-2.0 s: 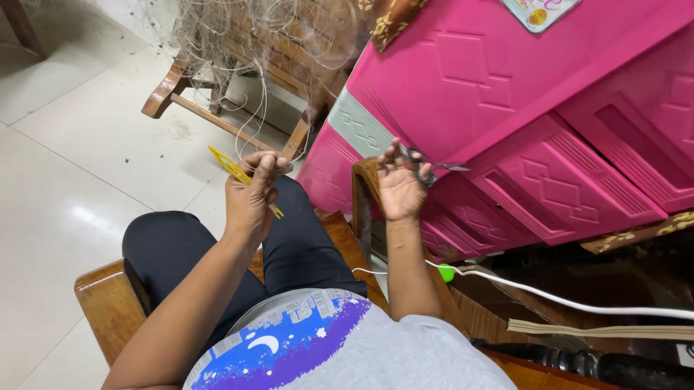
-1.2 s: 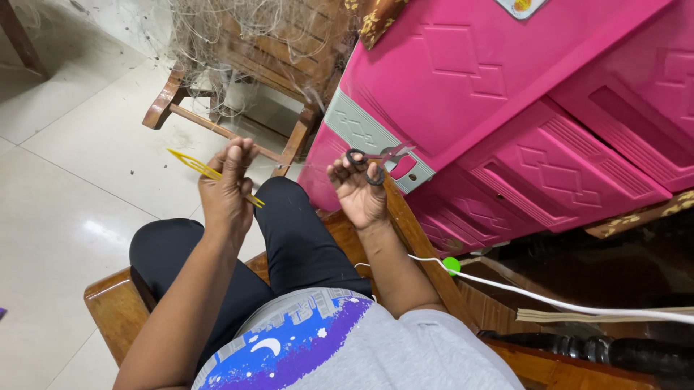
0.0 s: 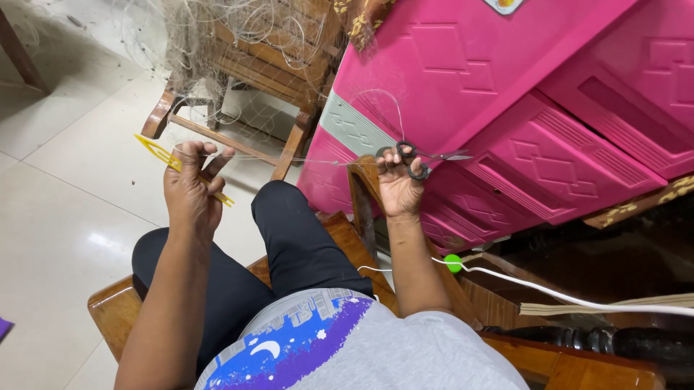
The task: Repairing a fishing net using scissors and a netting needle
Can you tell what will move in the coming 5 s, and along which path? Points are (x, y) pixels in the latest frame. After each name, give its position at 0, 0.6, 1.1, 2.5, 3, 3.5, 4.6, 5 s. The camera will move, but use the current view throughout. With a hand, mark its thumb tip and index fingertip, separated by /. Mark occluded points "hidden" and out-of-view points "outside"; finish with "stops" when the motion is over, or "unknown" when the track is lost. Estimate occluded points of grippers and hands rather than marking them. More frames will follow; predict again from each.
black-handled scissors: (427, 159) (425, 167) (428, 178) (385, 143) (370, 142) (337, 173) (275, 217) (279, 223)
yellow netting needle: (179, 167) (168, 165) (168, 168) (185, 175) (193, 180) (190, 181) (197, 186) (195, 185)
tangled fishing net: (222, 43) (224, 39) (236, 40) (235, 61) (231, 53) (214, 59) (215, 67) (219, 66)
left hand: (191, 141)/(197, 149) (206, 146)/(186, 144) (215, 153)/(211, 151) (183, 154)/(193, 159) (188, 162)/(200, 171) (186, 162)/(196, 170) (198, 168)/(205, 175) (196, 167)/(203, 174)
right hand: (420, 157)/(407, 149) (402, 168)/(397, 155) (375, 181)/(385, 172) (376, 148)/(359, 140) (361, 149)/(344, 143) (319, 209)/(312, 199) (281, 255)/(283, 260) (291, 260)/(290, 270)

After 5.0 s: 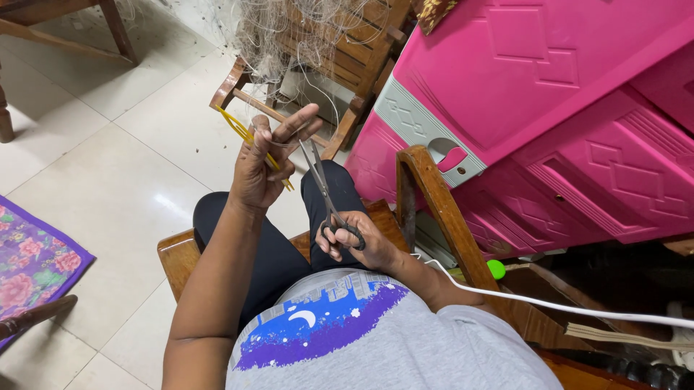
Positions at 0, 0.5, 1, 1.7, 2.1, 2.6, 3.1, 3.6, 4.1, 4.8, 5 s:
black-handled scissors: (326, 195) (326, 187) (323, 182) (330, 181) (329, 176) (330, 174) (327, 167) (325, 161) (330, 162) (327, 150) (330, 154)
tangled fishing net: (291, 35) (295, 33) (294, 33) (290, 25) (290, 28) (292, 28) (292, 26) (291, 25) (295, 11) stops
right hand: (334, 231)/(331, 241) (327, 221)/(332, 231) (324, 218)/(330, 228) (343, 215)/(341, 231) (337, 205)/(337, 224) (333, 202)/(339, 222) (332, 197)/(336, 212) (327, 192)/(338, 206) (340, 199)/(343, 213) (340, 180)/(337, 199) (342, 186)/(343, 202)

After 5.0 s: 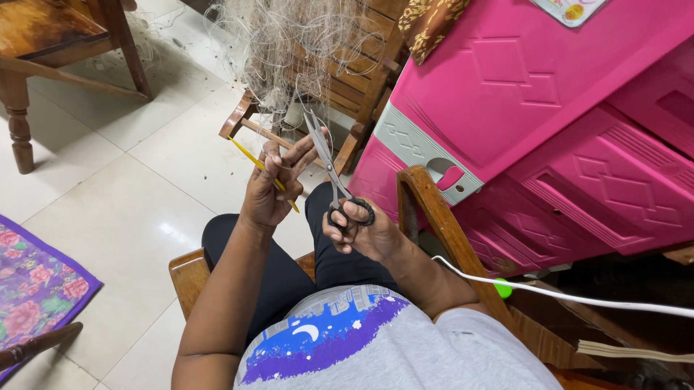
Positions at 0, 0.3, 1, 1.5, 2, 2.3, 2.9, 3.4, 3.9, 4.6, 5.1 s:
black-handled scissors: (332, 174) (329, 168) (329, 161) (324, 160) (321, 163) (326, 166) (247, 115) (244, 113) (241, 108) (254, 110) (258, 100)
yellow netting needle: (265, 172) (268, 172) (264, 174) (264, 174) (260, 172) (208, 162) (104, 175) (103, 180) (112, 178) stops
tangled fishing net: (298, 49) (304, 48) (301, 44) (300, 44) (304, 43) (304, 33) outside outside outside (295, 0) outside
left hand: (271, 155)/(274, 162) (277, 156)/(280, 164) (267, 156)/(272, 164) (266, 159)/(271, 166) (260, 158)/(266, 165) (207, 144)/(214, 152) (96, 152)/(110, 155) (95, 158)/(109, 160) (110, 159)/(124, 162) (101, 159)/(116, 162) (103, 161)/(115, 165)
right hand: (343, 204)/(345, 219) (339, 194)/(338, 213) (336, 190)/(337, 207) (328, 186)/(332, 204) (324, 188)/(336, 205) (326, 191)/(344, 196) (278, 151)/(289, 138) (284, 147)/(291, 138) (281, 139)/(288, 130) (300, 138)/(305, 124) (303, 131)/(312, 116)

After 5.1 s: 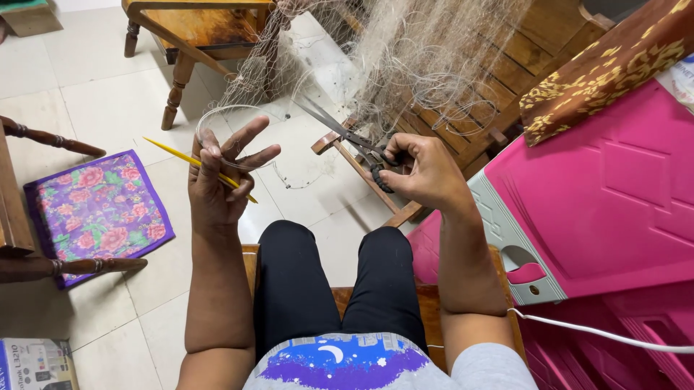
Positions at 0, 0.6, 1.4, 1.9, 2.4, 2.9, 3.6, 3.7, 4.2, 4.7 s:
black-handled scissors: (348, 135) (345, 135) (341, 138) (341, 147) (346, 142) (342, 142) (332, 143) (332, 142) (333, 143) (345, 152)
yellow netting needle: (202, 167) (203, 168) (203, 167) (236, 132) (254, 144) (253, 152) (250, 158) (250, 158) (248, 158) (242, 157)
left hand: (204, 151)/(212, 156) (204, 152)/(213, 158) (204, 148)/(214, 154) (245, 110)/(251, 116) (305, 128)/(223, 110) (301, 128)/(240, 121) (296, 132)/(242, 136) (295, 133)/(243, 136) (289, 133)/(238, 139) (275, 130)/(232, 137)
right hand: (378, 176)/(392, 165) (378, 168)/(388, 162) (378, 171)/(387, 163) (374, 179)/(387, 170) (376, 177)/(388, 169) (374, 178)/(385, 171) (366, 183)/(375, 175) (365, 183)/(375, 175) (364, 180)/(374, 175) (380, 192)/(391, 185)

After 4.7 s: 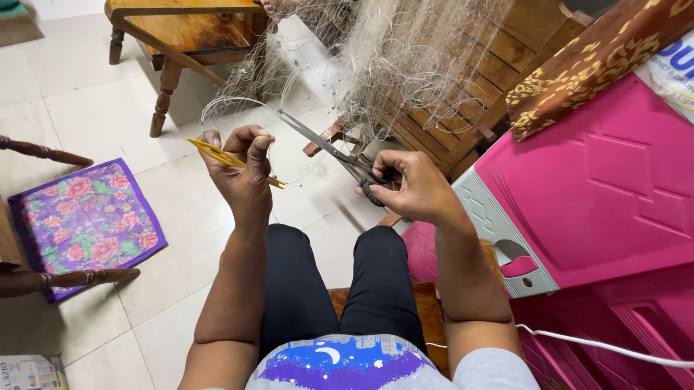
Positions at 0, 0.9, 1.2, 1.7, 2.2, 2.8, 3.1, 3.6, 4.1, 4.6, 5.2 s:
black-handled scissors: (334, 153) (345, 164) (339, 162) (333, 160) (332, 167) (329, 164) (328, 163) (329, 166) (343, 156) (339, 156) (329, 183)
yellow netting needle: (231, 160) (238, 164) (248, 166) (272, 165) (267, 162) (266, 163) (271, 164) (267, 164) (269, 165) (268, 165) (256, 165)
tangled fishing net: (401, 60) (399, 56) (402, 59) (408, 66) stops
left hand: (263, 132)/(219, 141) (276, 136)/(244, 145) (280, 139)/(251, 146) (279, 143)/(252, 148) (270, 138)/(239, 145) (271, 139)/(243, 145) (275, 139)/(246, 146) (267, 139)/(236, 147) (257, 139)/(233, 147) (262, 140)/(236, 148) (251, 137)/(224, 147)
right hand: (371, 191)/(381, 184) (379, 206)/(386, 197) (374, 202)/(382, 195) (363, 197)/(372, 193) (369, 202)/(378, 198) (365, 201)/(373, 195) (365, 198)/(373, 193) (362, 204)/(371, 197) (377, 192)/(386, 182) (375, 189)/(383, 184) (363, 206)/(373, 198)

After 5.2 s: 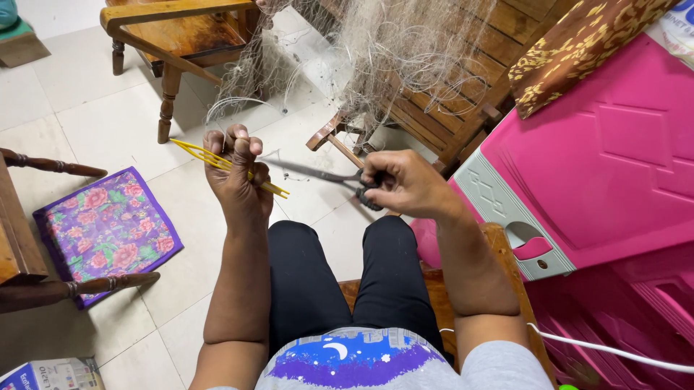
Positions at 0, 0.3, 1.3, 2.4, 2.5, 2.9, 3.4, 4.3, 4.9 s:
black-handled scissors: (325, 177) (306, 182) (272, 225) (289, 220) (291, 217) (297, 220) (294, 222) (271, 214) (244, 221)
yellow netting needle: (229, 167) (227, 165) (287, 202) (287, 202) (287, 202) (287, 202) hidden hidden hidden
tangled fishing net: (397, 52) (398, 53) (391, 56) (383, 71) (384, 69) (388, 65) (388, 63) (393, 58) (395, 59)
left hand: (243, 137)/(218, 149) (238, 137)/(215, 147) (271, 136)/(247, 142) (296, 141)/(284, 146) (286, 136)/(273, 140) (302, 150)/(295, 143) (298, 137)/(345, 148) (268, 135)/(272, 135) (232, 133)/(240, 132)
right hand: (362, 198)/(372, 188) (333, 196)/(343, 185) (304, 220)/(318, 210) (323, 215)/(338, 211) (327, 214)/(341, 210) (330, 215)/(344, 211) (325, 215)/(340, 213) (310, 208)/(321, 200) (290, 208)/(301, 202)

